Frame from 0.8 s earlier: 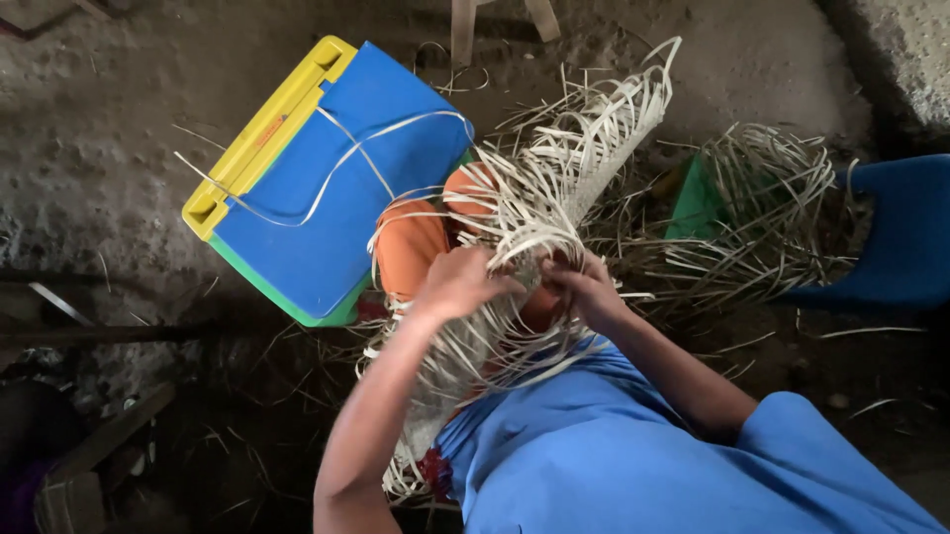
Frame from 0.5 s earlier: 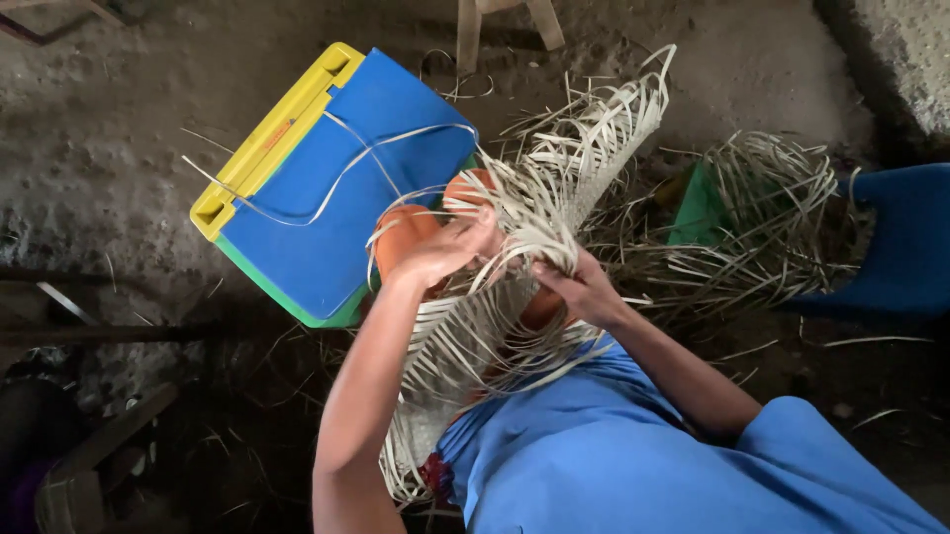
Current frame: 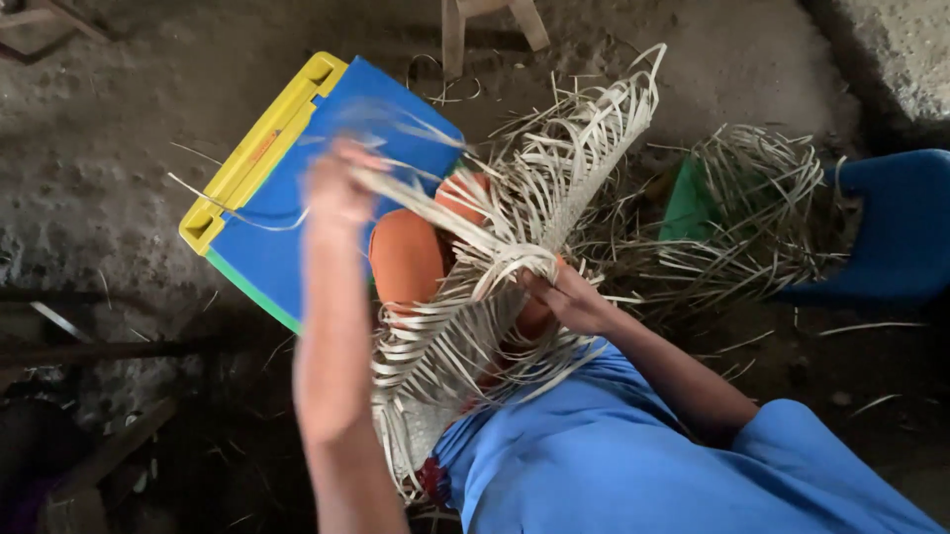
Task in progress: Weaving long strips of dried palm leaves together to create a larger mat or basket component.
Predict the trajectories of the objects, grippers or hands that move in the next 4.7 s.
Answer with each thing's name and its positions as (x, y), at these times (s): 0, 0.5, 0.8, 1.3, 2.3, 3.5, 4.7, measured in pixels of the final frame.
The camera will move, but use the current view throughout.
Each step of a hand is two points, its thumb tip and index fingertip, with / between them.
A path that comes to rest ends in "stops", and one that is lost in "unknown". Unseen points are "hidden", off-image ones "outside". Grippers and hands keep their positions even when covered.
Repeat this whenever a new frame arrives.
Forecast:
woven palm leaf mat with loose strips: (508, 279) (506, 278) (519, 262) (514, 272) (513, 277) stops
left hand: (342, 139)/(382, 154) outside (647, 240)/(650, 227) (525, 245)/(544, 233) (489, 236)/(506, 236) (517, 175)/(580, 105) (594, 271)/(562, 242)
right hand: (519, 272)/(526, 302) (528, 279)/(528, 267) (548, 279)/(551, 258) (548, 322)/(560, 282) (587, 271)/(595, 253) (592, 245)/(589, 241) (563, 244)/(572, 270)

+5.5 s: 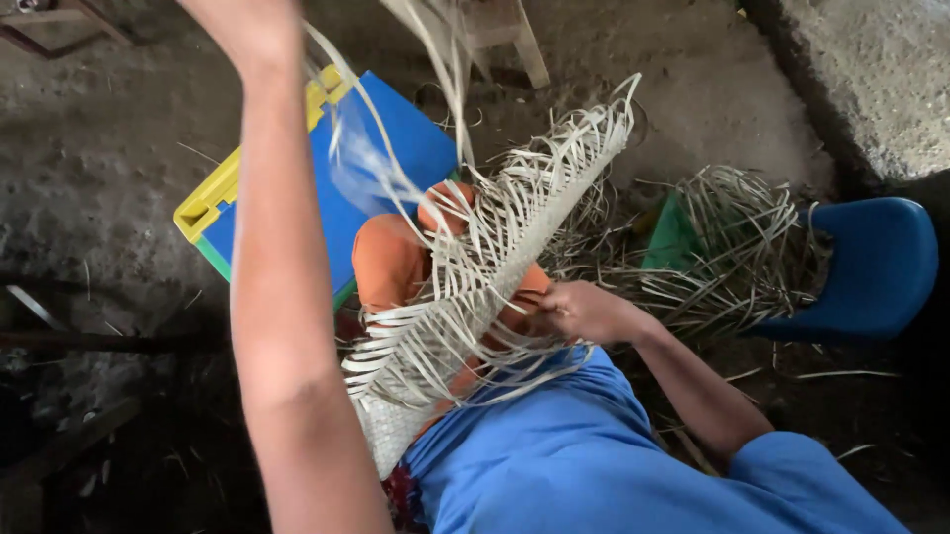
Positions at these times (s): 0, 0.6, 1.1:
left hand: (336, 33)/(344, 55) (484, 226)/(480, 226) (476, 251)/(466, 263)
right hand: (546, 318)/(543, 319) (490, 317)/(490, 306) (499, 305)/(499, 296)

